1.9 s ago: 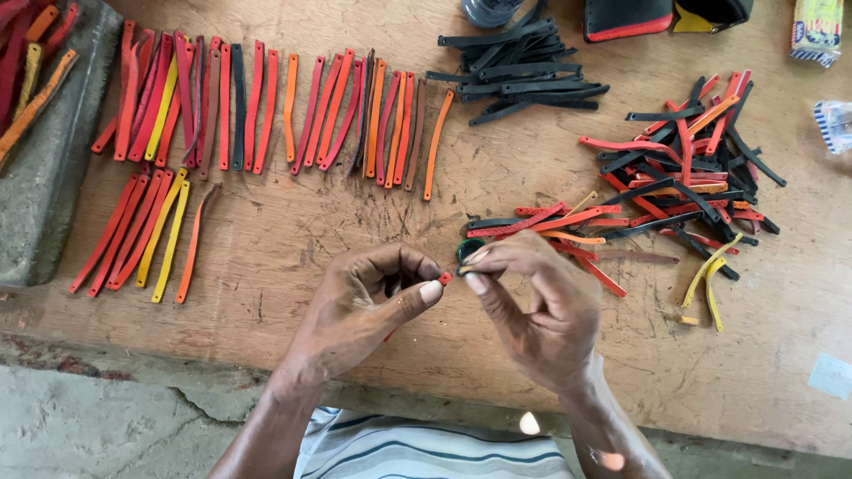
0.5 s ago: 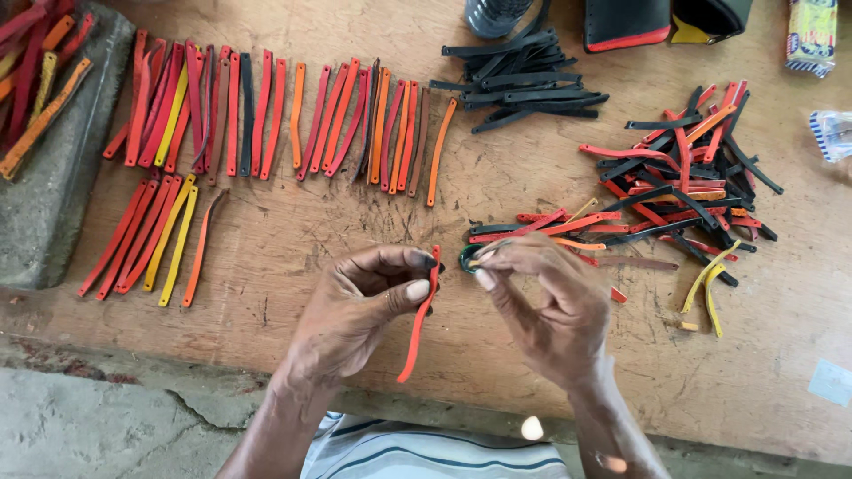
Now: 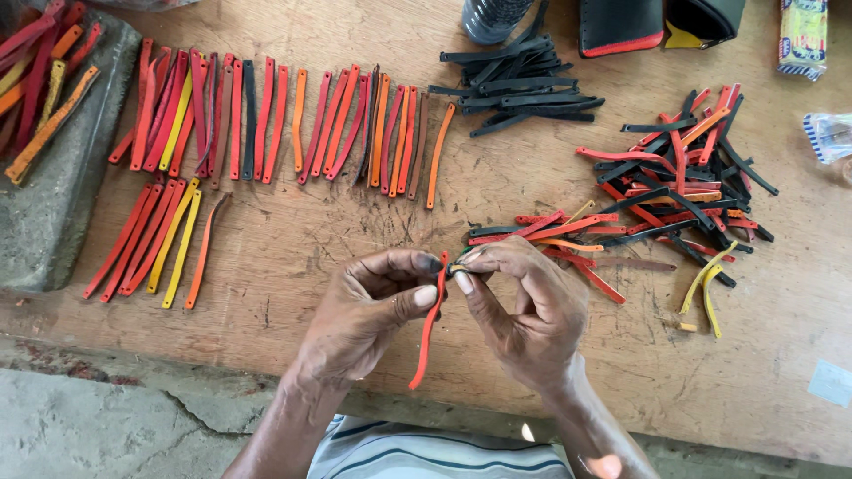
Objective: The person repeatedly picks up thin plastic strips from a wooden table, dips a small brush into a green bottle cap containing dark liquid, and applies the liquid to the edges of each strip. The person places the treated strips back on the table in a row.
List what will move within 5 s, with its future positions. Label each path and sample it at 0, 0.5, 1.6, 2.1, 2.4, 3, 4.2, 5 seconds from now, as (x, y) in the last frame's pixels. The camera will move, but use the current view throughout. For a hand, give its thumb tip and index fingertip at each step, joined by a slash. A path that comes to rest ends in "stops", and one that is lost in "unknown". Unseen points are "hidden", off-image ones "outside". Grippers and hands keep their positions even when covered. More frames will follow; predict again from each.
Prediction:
red-orange strip: (430, 322) (431, 323) (430, 305) (459, 309) (446, 319) (439, 304) (438, 300) (438, 288)
small stained applicator brush: (459, 267) (460, 256) (467, 277) (468, 211) (524, 185) (467, 262) (459, 275) (452, 301)
left hand: (425, 293)/(428, 266) (427, 297)/(431, 268) (427, 286)/(422, 232) (454, 314)/(407, 212) (442, 309)/(418, 231) (429, 294)/(436, 252) (429, 297)/(439, 241) (431, 307)/(438, 230)
right hand: (462, 279)/(478, 262) (461, 268)/(476, 255) (463, 290)/(478, 279) (473, 215)/(482, 206) (526, 194)/(540, 189) (472, 274)/(486, 256) (461, 283)/(478, 270) (450, 311)/(466, 295)

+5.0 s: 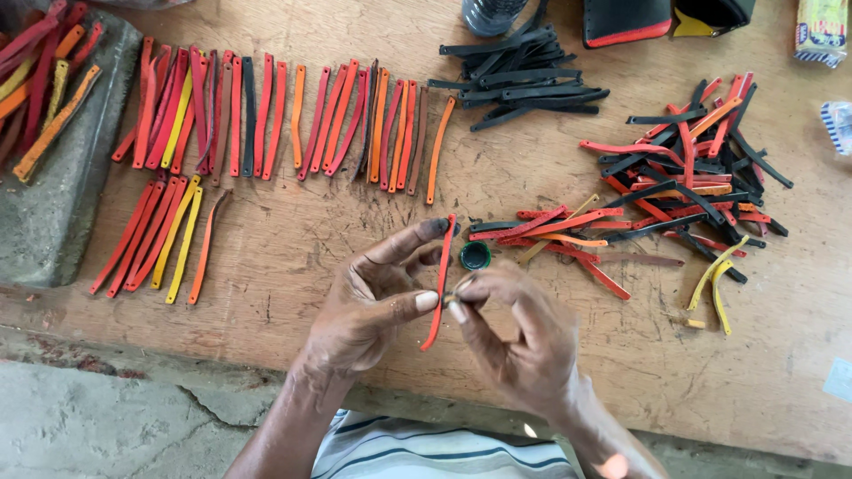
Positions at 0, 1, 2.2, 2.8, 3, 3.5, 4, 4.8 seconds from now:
red-orange strip: (441, 283) (438, 266) (427, 247) (401, 254) (334, 279) (270, 285) (272, 272) (184, 256)
small stained applicator brush: (454, 297) (458, 299) (455, 300) (446, 313) (447, 305) (432, 307) (431, 306) (419, 304)
left hand: (434, 302)/(441, 226) (433, 311)/(429, 205) (431, 308)/(411, 191) (413, 313)/(398, 190) (309, 330)/(345, 239) (277, 320)/(274, 228) (293, 268)/(249, 246) (243, 259)/(122, 222)
right hand: (452, 306)/(468, 291) (460, 312)/(475, 295) (457, 311)/(472, 293) (454, 320)/(464, 304) (454, 317)/(464, 296) (442, 317)/(448, 301) (442, 318)/(447, 301) (429, 315)/(436, 297)

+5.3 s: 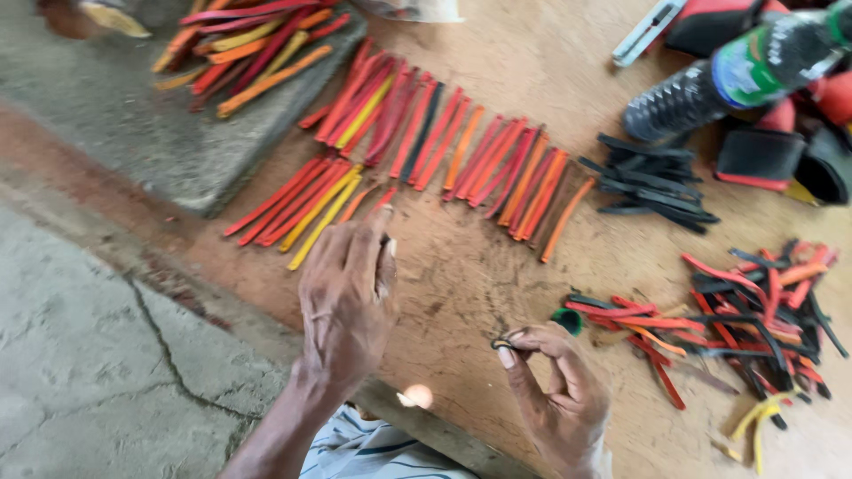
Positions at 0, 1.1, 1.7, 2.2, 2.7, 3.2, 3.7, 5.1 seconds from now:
red-orange strip: (381, 213) (416, 240) stops
small stained applicator brush: (502, 343) (588, 363) (609, 360) (614, 364) (616, 370) (674, 417) hidden (620, 359)
crimson strip: (610, 310) (610, 310) (610, 310) (610, 310) (610, 310) (610, 310) (610, 310) (583, 335)
black strip: (596, 302) (611, 297) hidden hidden (672, 240) stops
left hand: (387, 250)/(382, 208) (571, 292)/(580, 285) (548, 280)/(576, 272) (613, 231)/(649, 214) (611, 308)/(623, 303) (715, 280)/(727, 275) (676, 454)/(683, 458) (592, 319)/(600, 313)
right hand: (506, 354)/(519, 341) (589, 375)/(608, 365) (606, 371)/(629, 364) (611, 374)/(634, 368) (610, 380)/(635, 375) (675, 430)/(705, 429) (610, 458)/(651, 470) (621, 376)/(644, 368)

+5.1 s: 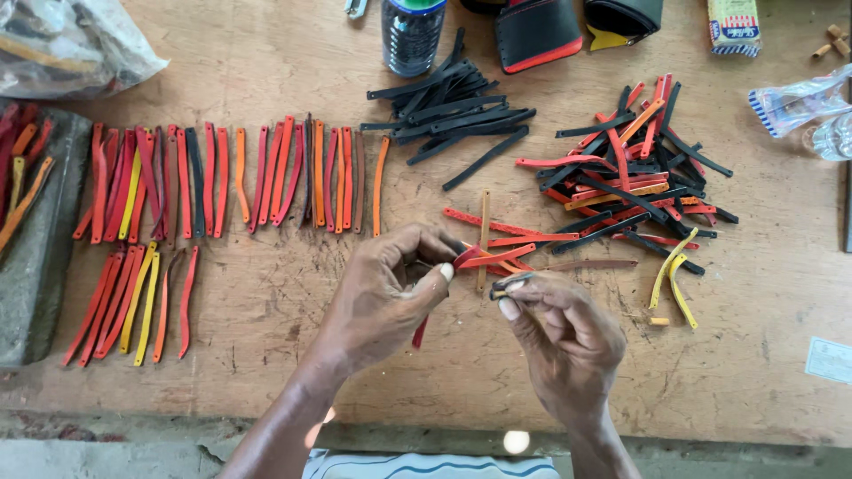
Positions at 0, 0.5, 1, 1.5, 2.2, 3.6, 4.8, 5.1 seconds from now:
small stained applicator brush: (501, 293) (471, 284) (449, 299) (445, 298) (439, 300) (434, 298) (438, 282) (435, 279)
crimson strip: (437, 293) (399, 301) (412, 316) (400, 344) (394, 344) (387, 350) (404, 347) (412, 348)
left hand: (449, 270)/(455, 261) (419, 298)/(427, 282) (433, 312)/(436, 307) (433, 314)/(436, 310) (431, 316)/(438, 304) (425, 310)/(431, 304) (403, 315)/(408, 289) (405, 314)/(412, 290)
right hand: (509, 307)/(522, 292) (481, 295)/(487, 279) (458, 310)/(462, 291) (449, 311)/(452, 293) (442, 307)/(447, 295) (444, 307)/(451, 297) (444, 291)/(457, 277) (442, 289)/(454, 272)

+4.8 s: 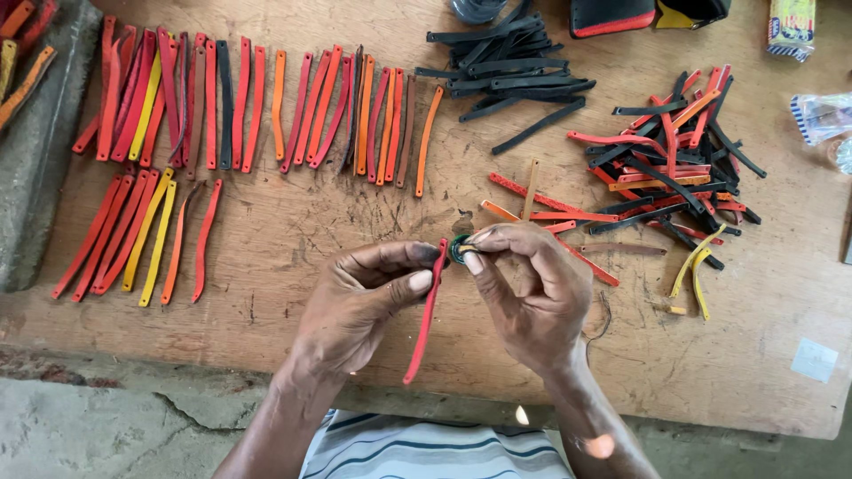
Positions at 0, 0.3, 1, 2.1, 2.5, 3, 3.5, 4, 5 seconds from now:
small stained applicator brush: (466, 247) (463, 244) (468, 243) (449, 280) (441, 278) (443, 265) (455, 242) (438, 294) (452, 266)
crimson strip: (427, 313) (436, 314) (428, 311) (426, 303) (425, 303) (432, 294) (433, 297) (426, 293) (439, 277)
left hand: (418, 280)/(423, 253) (421, 279)/(428, 254) (428, 281)/(432, 254) (424, 276)/(429, 249) (423, 274)/(425, 251) (419, 275)/(425, 237) (422, 284)/(430, 241) (418, 289)/(426, 235) (426, 290)/(436, 244)
right hand: (470, 259)/(489, 245) (468, 256)/(486, 239) (470, 252)/(486, 243) (452, 287)/(467, 275) (443, 287)/(458, 273) (446, 276)/(460, 264) (459, 255)/(477, 244) (442, 304)/(455, 292) (454, 277)/(471, 264)

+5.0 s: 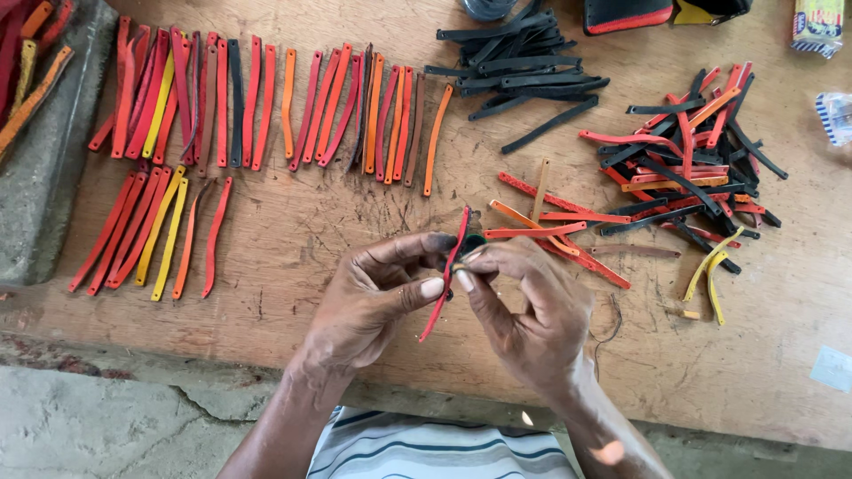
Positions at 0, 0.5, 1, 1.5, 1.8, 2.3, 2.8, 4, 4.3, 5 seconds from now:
small stained applicator brush: (461, 265) (451, 278) (460, 253) (484, 234) (480, 246) (459, 255) (439, 276) (450, 275) (445, 292) (448, 286)
crimson strip: (447, 275) (443, 271) (446, 262) (432, 261) (428, 259) (427, 259) (431, 261) (436, 243) stops
left hand: (434, 288)/(445, 242) (433, 287)/(441, 235) (430, 284)/(435, 243) (417, 278)/(421, 241) (410, 278)/(418, 241) (412, 279)/(420, 240) (417, 280)/(427, 240) (424, 295)/(432, 227) (424, 300)/(431, 226) (435, 298)/(435, 220)
right hand: (462, 276)/(480, 262) (454, 287)/(468, 273) (462, 267)/(480, 251) (491, 246)/(498, 232) (486, 255)/(489, 229) (464, 269)/(475, 250) (445, 285)/(460, 268) (452, 288)/(468, 274) (450, 296)/(465, 282) (453, 299)/(467, 285)

